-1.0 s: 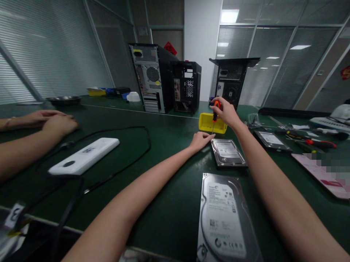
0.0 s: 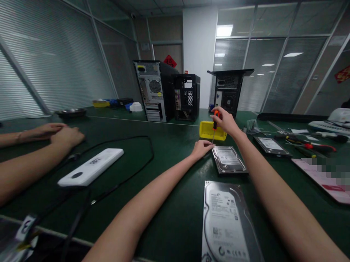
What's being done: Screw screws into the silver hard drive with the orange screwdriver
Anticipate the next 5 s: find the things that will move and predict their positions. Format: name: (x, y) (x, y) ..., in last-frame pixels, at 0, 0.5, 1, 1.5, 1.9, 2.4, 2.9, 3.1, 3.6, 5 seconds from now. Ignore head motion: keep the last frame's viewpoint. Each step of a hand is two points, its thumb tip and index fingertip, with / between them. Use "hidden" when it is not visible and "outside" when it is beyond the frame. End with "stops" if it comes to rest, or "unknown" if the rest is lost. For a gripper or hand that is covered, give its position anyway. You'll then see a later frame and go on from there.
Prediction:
left hand: (215, 146)/(214, 146) (214, 146)/(214, 148) (214, 145)/(214, 146) (215, 144)/(214, 146) (215, 144)/(214, 145) (216, 144)/(214, 146) (216, 143)/(214, 145) (213, 145)/(215, 138) (213, 149)/(216, 145) (213, 148)/(215, 147)

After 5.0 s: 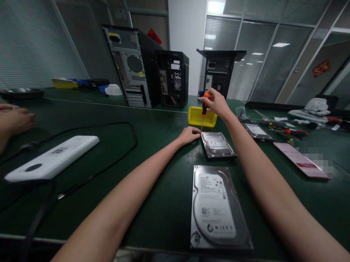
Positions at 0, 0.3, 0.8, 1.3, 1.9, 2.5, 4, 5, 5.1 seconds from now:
right hand: (199, 99)/(202, 96) (200, 98)/(202, 98) (205, 96)/(203, 98) (202, 98)/(207, 99) (206, 94)/(200, 95) (199, 97)/(200, 97) (203, 94)/(202, 98) stops

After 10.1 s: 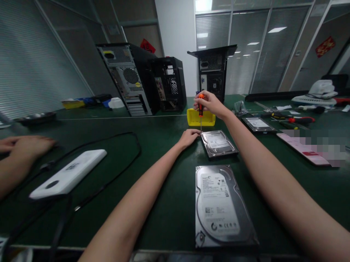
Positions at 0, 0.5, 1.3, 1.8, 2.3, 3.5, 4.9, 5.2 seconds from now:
left hand: (197, 136)/(204, 134) (203, 132)/(203, 133) (204, 130)/(203, 133) (205, 131)/(203, 133) (206, 131)/(204, 135) (206, 131)/(204, 136) (204, 131)/(203, 133) (201, 132)/(203, 131)

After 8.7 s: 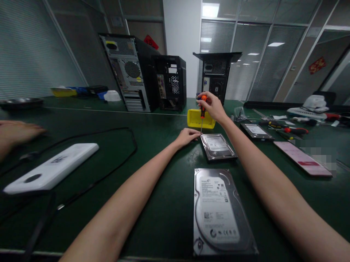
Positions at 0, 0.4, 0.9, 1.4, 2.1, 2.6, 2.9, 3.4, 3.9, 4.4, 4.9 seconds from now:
right hand: (197, 101)/(198, 98) (198, 101)/(198, 98) (197, 101)/(198, 98) (196, 101)/(196, 98) (197, 101)/(197, 99) (201, 98)/(199, 98) (200, 99)/(201, 99) (200, 100)/(199, 98) (202, 96)/(199, 97) (200, 98)/(201, 99) (200, 99)/(199, 96)

